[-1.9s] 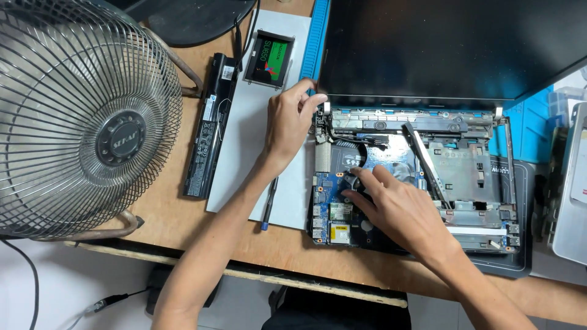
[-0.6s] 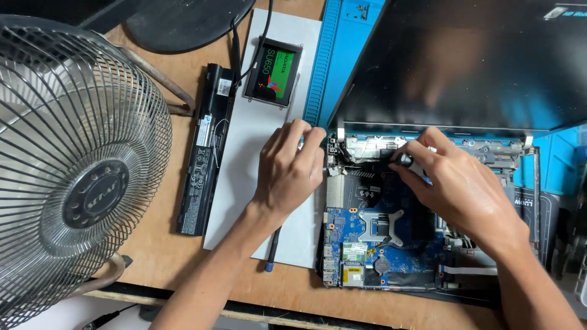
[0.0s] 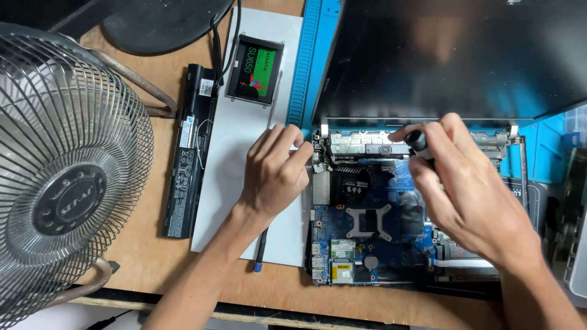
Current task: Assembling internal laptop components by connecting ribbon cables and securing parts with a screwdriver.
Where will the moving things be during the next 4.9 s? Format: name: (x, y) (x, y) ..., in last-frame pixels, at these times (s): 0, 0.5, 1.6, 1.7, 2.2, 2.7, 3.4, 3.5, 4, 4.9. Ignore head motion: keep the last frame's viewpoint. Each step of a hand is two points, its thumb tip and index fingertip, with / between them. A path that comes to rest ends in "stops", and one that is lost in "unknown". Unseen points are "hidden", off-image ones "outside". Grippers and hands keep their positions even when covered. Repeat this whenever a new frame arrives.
black screwdriver with blue cap: (262, 245) (262, 245) (262, 245) (262, 245) (262, 245) (269, 223) (268, 222) (267, 224) (271, 230) (269, 318)
silver and black precision screwdriver: (422, 148) (289, 254) (220, 282) stops
thin metal spudger: (274, 99) (274, 99) (274, 99) (274, 99) (274, 99) (281, 133) (271, 133) (270, 134) (264, 103) (265, 110)
left hand: (282, 146)/(298, 157) (228, 118)/(251, 121) (265, 124)/(279, 131) (268, 126)/(282, 133) (261, 124)/(273, 128) (277, 141)/(277, 143) (275, 140)/(274, 141) (274, 136)/(275, 139) (246, 116)/(255, 121) (282, 135)/(276, 137)
right hand: (417, 160)/(403, 150) (297, 302)/(276, 289) (326, 239)/(313, 228) (382, 218)/(373, 205) (360, 245)/(349, 236) (282, 261)/(258, 255) (277, 267)/(256, 256) (278, 268)/(256, 257) (289, 268)/(259, 269) (292, 323)/(271, 313)

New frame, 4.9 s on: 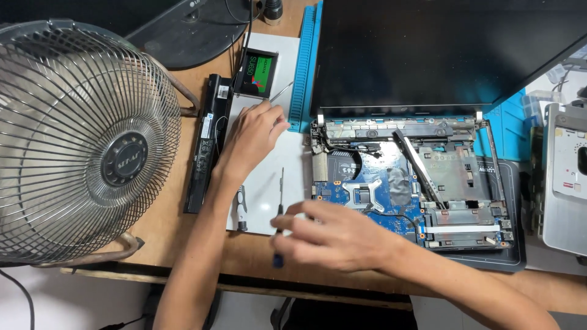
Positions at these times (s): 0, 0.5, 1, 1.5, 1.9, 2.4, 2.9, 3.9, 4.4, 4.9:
black screwdriver with blue cap: (280, 216) (382, 81) (366, 89) (356, 102) (345, 112) (337, 112) (341, 105) (332, 111) (338, 101) (336, 105)
thin metal spudger: (271, 100) (260, 107) stops
left hand: (285, 122)/(280, 125) (310, 136)/(312, 138) (308, 136)/(322, 133) (306, 134)/(325, 135) (295, 134)/(313, 138) (292, 133)/(314, 138) (297, 134)/(316, 139) (299, 135)/(314, 136) (300, 142)/(315, 135) (300, 141)/(316, 134)
right hand: (298, 240)/(280, 237) (381, 84)/(424, 55) (364, 98)/(394, 67) (355, 115)/(388, 85) (344, 124)/(364, 97) (338, 124)/(359, 99) (335, 110)/(360, 87) (320, 110)/(341, 95) (335, 106)/(356, 83) (341, 105)/(353, 86)

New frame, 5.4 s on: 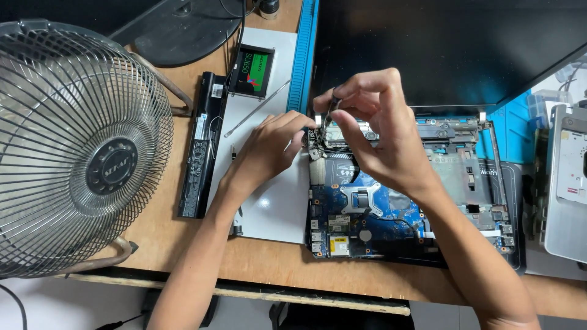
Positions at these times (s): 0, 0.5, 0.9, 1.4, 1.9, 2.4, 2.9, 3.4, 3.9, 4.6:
black screwdriver with blue cap: (331, 110) (349, 97) (341, 97) (328, 106) (332, 104) (331, 104) (330, 109) (328, 111) (332, 104) (326, 113)
left hand: (307, 133)/(313, 132) (308, 135)/(309, 130) (293, 133)/(282, 136) (285, 140)/(283, 135) (307, 142)/(313, 129) (309, 141)/(312, 134) (307, 138)/(313, 132) stops
right hand: (333, 117)/(347, 96) (351, 102)/(386, 78) (341, 101)/(364, 78) (335, 112)/(340, 93) (330, 104)/(351, 80) (318, 109)/(349, 92) (329, 102)/(341, 92) (331, 105)/(345, 101) (327, 106)/(348, 87) (321, 115)/(341, 98)

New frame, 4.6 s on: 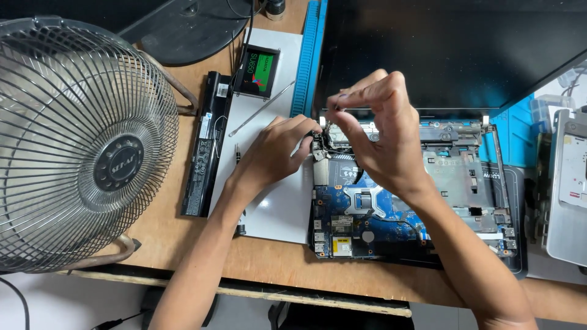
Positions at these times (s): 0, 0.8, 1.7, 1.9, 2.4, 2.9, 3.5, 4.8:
black screwdriver with blue cap: (333, 114) (354, 99) (377, 157) (399, 175) (399, 175) (394, 174) (402, 174) (368, 156)
left hand: (310, 138)/(318, 131) (310, 130)/(311, 132) (300, 123)/(297, 116) (313, 115)/(312, 104) (319, 104)/(318, 100) (320, 102)/(320, 94) (320, 103)/(322, 98) (319, 106)/(323, 103)
right hand: (328, 116)/(348, 99) (360, 100)/(394, 82) (349, 150)/(354, 142) (358, 167)/(353, 153) (356, 167)/(350, 154) (356, 164)/(348, 149) (364, 164)/(350, 146) (330, 147)/(328, 139)

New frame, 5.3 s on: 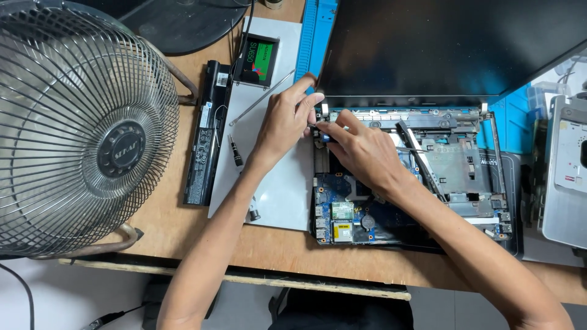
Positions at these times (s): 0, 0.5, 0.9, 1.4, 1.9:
black screwdriver with blue cap: (369, 145) (388, 143) (392, 157) (390, 160) (399, 159)
right hand: (332, 142)/(321, 128) (338, 142)/(317, 131) (358, 155)/(346, 144) (359, 164)/(349, 153) (360, 158)/(352, 145)

